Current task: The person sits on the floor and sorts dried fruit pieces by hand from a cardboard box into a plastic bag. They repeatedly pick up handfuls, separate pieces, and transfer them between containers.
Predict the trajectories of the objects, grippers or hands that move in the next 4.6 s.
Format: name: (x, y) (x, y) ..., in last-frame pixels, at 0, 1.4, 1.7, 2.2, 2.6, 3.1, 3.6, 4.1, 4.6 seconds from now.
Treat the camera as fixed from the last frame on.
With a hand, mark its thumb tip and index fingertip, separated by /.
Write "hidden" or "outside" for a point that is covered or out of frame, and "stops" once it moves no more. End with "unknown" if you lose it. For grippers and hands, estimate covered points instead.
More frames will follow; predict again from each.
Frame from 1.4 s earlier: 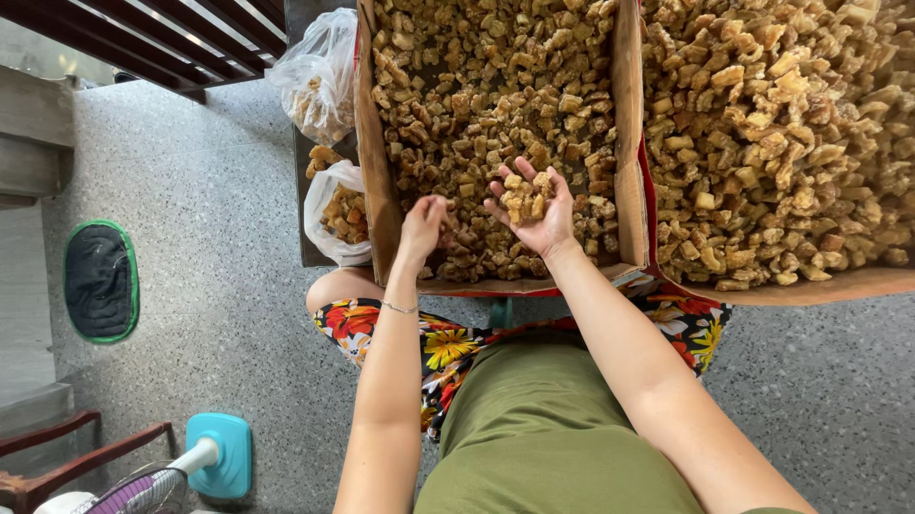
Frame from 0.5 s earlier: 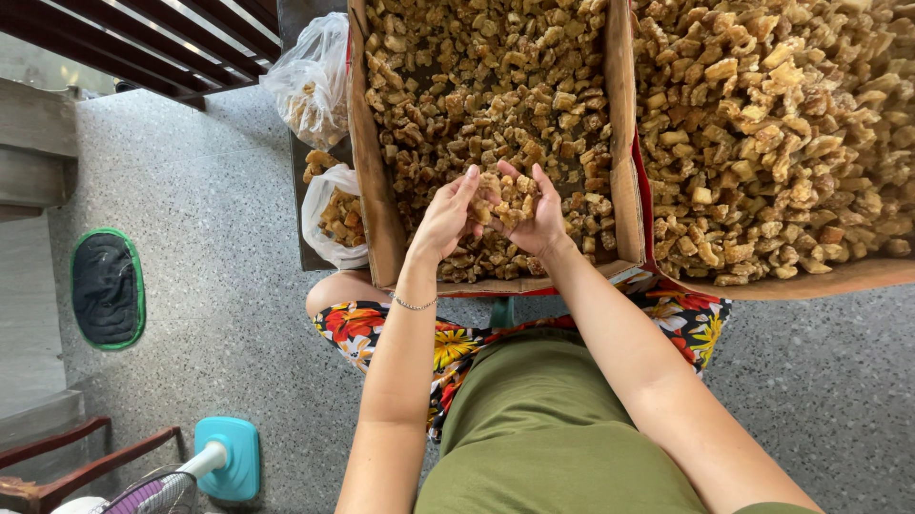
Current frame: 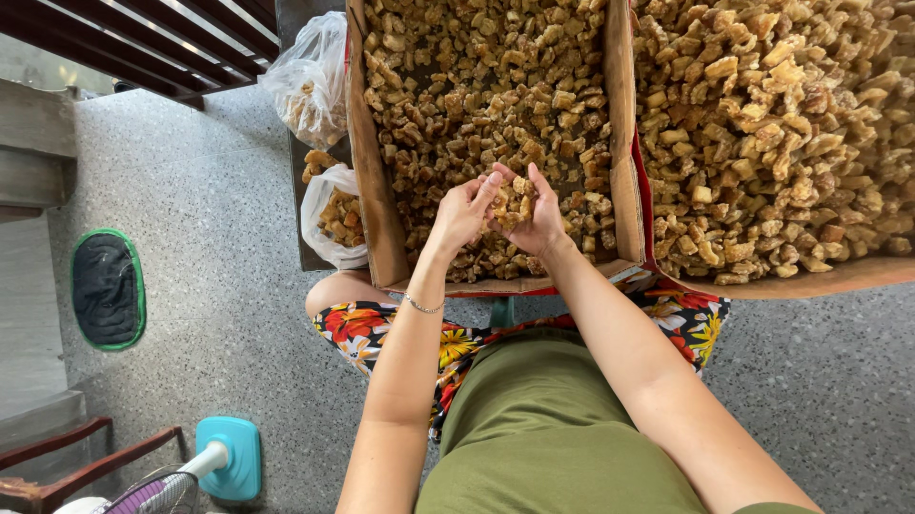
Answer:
handful of dried fruit pieces: (512, 203) (509, 208) (509, 208) (643, 131) hidden hidden hidden hidden hidden
handful of dried fruit pieces: hidden hidden hidden hidden hidden hidden hidden (486, 198) (516, 195)
left hand: (496, 177)/(498, 190) (486, 176)/(491, 162) (440, 194)/(436, 183) (445, 205)/(440, 197) (448, 205)/(443, 195) (513, 189)/(498, 132) (484, 194)/(485, 158) (466, 159)/(502, 171) (495, 167)/(507, 173)
right hand: (534, 165)/(496, 166) (524, 165)/(488, 178) (529, 167)/(496, 177) (669, 92)/(654, 103) (858, 44)/outside (542, 166)/(543, 173) (534, 181)/(531, 177) (542, 164)/(509, 164) (535, 165)/(498, 170)

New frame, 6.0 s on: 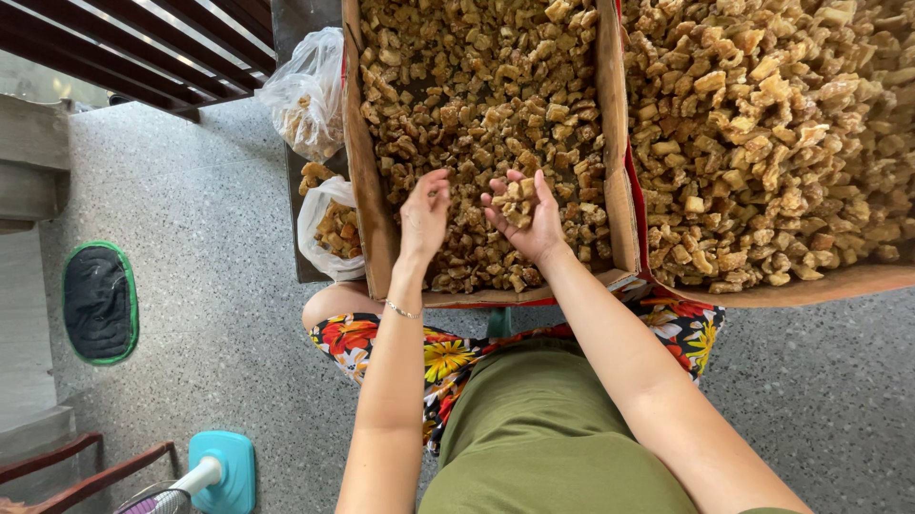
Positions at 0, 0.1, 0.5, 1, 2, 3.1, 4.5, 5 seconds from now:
left hand: (443, 194)/(445, 170) (440, 195)/(431, 172) (474, 236)/(468, 213) (451, 200)/(452, 186) (474, 253)/(482, 236) (444, 203)/(442, 179) (501, 186)/(518, 151) (503, 187)/(497, 160)
right hand: (542, 174)/(510, 175) (545, 171)/(518, 176) (547, 173)/(520, 174) (541, 172)/(506, 167) (535, 174)/(509, 175) (546, 168)/(511, 173) (569, 161)/(573, 148) (570, 168)/(575, 161)

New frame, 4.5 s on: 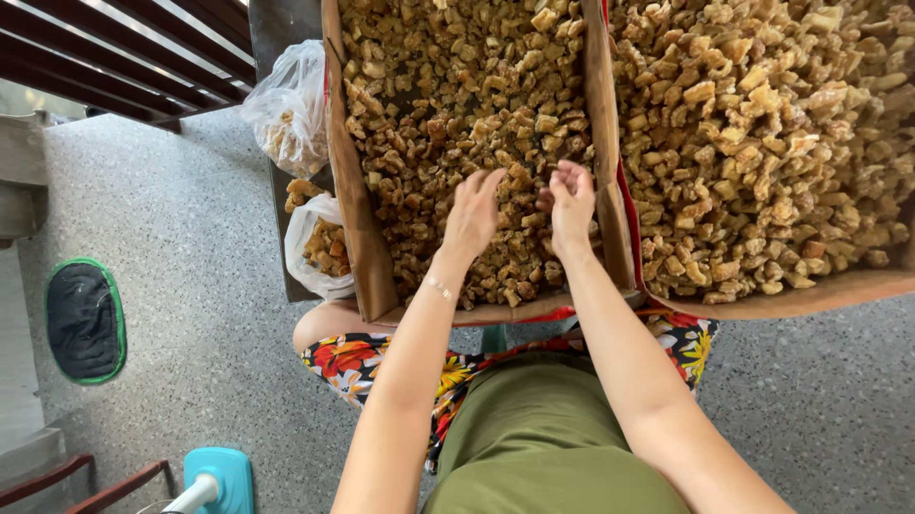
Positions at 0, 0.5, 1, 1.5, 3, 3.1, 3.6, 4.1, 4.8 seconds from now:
handful of dried fruit pieces: hidden hidden (455, 221) (486, 222) (502, 232) (505, 230) (492, 228) stops
left hand: (486, 205)/(502, 169) (488, 203)/(481, 176) (453, 231)/(453, 211) (441, 227)/(443, 205) (457, 281)/(455, 248) (448, 273)/(448, 249) (469, 216)/(471, 204) (475, 212)/(471, 195) (460, 211)/(450, 182)
right hand: (554, 177)/(557, 163) (555, 182)/(560, 174) (509, 188)/(497, 194) (516, 191)/(479, 194) (506, 198)/(493, 195) (506, 203)/(495, 191) (518, 191)/(480, 189) stops

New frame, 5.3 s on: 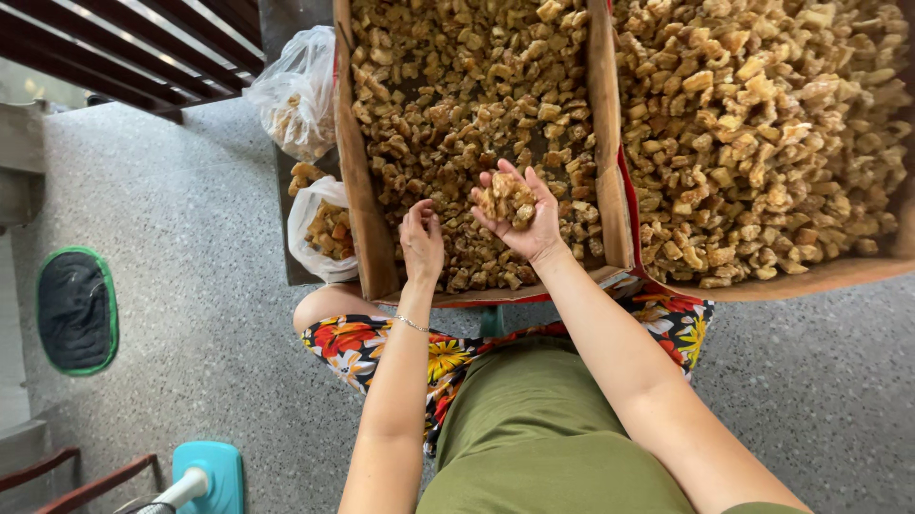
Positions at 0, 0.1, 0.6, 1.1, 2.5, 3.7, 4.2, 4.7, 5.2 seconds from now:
handful of dried fruit pieces: (508, 200) (530, 181) (832, 110) hidden hidden hidden hidden hidden hidden
handful of dried fruit pieces: hidden hidden hidden hidden (459, 221) (483, 210) (470, 213) (471, 217) (484, 203)
left hand: (433, 217)/(428, 203) (434, 217)/(429, 203) (436, 217)/(430, 202) (430, 188)/(392, 158) (437, 185)/(463, 199) (469, 224)/(464, 205) (465, 220)/(451, 213) (455, 212)/(466, 215) (483, 216)/(486, 200)
right hand: (530, 168)/(503, 161) (551, 145)/(524, 137) outside/(879, 59) (603, 104)/(603, 114) (499, 175)/(468, 184) (514, 169)/(473, 176) (477, 198)/(465, 199) (484, 190)/(472, 196) (522, 170)/(482, 176)

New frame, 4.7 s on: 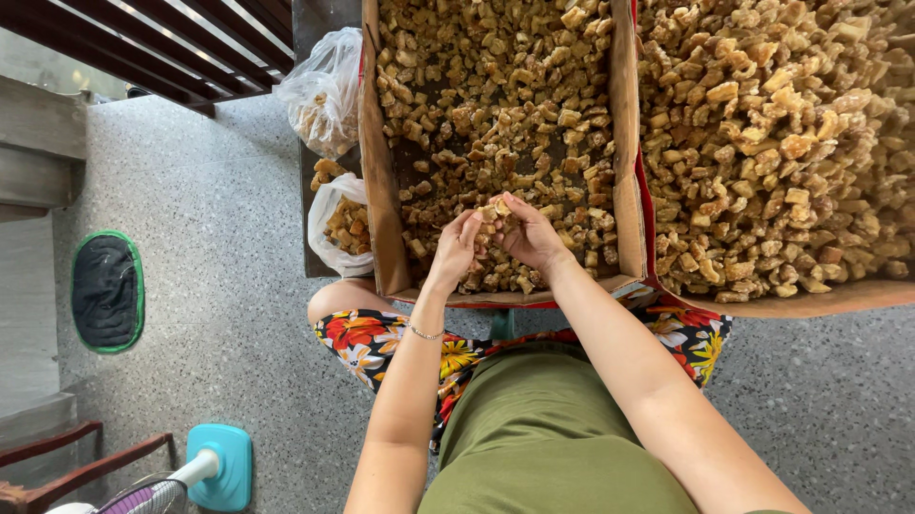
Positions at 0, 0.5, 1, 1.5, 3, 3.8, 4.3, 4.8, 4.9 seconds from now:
handful of dried fruit pieces: (493, 220) (508, 207) (491, 217) (491, 218) (490, 225) (515, 218) (510, 221) (512, 210) (516, 207)
left hand: (478, 215)/(489, 218) (506, 220)/(510, 204) (480, 208)/(479, 199) (465, 205)/(478, 196) (473, 202)/(472, 206) (489, 187)/(510, 192) (478, 168)/(510, 168) (430, 180)/(445, 173) (428, 195)/(432, 188)
right hand: (508, 195)/(496, 199) (548, 177)/(508, 180) (503, 196)/(484, 196) (512, 191)/(498, 197) (497, 202)/(480, 202) (531, 172)/(501, 183) (535, 174)/(492, 190) (532, 176)/(506, 183) (534, 175)/(515, 180)

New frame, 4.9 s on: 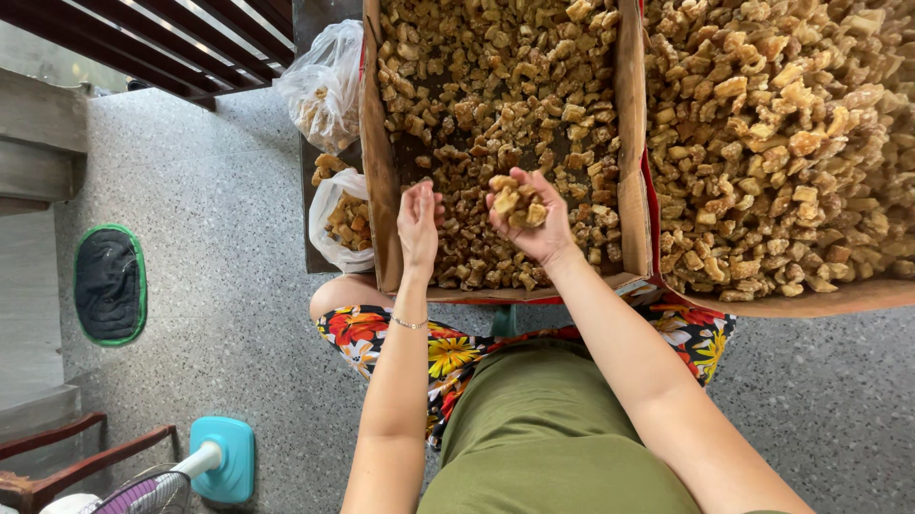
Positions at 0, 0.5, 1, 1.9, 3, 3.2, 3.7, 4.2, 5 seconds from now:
handful of dried fruit pieces: (516, 203) (830, 124) hidden hidden hidden hidden hidden hidden hidden
handful of dried fruit pieces: hidden hidden hidden (511, 204) (529, 201) (536, 204) (522, 205) (514, 209) (512, 212)
left hand: (427, 191)/(431, 184) (486, 205)/(467, 166) (494, 221)/(486, 194) (479, 203)/(474, 167) (430, 207)/(425, 182) (465, 239)/(444, 203) (464, 219)/(462, 207) (493, 197)/(495, 161) (482, 171)/(483, 162)
right hand: (534, 171)/(515, 176) (898, 78)/(891, 64) (647, 117)/(651, 109) (545, 173)/(503, 169) (563, 166)/(525, 171) (565, 175)/(534, 179) (562, 170)/(523, 169) (554, 168)/(511, 170) (543, 170)/(499, 176)

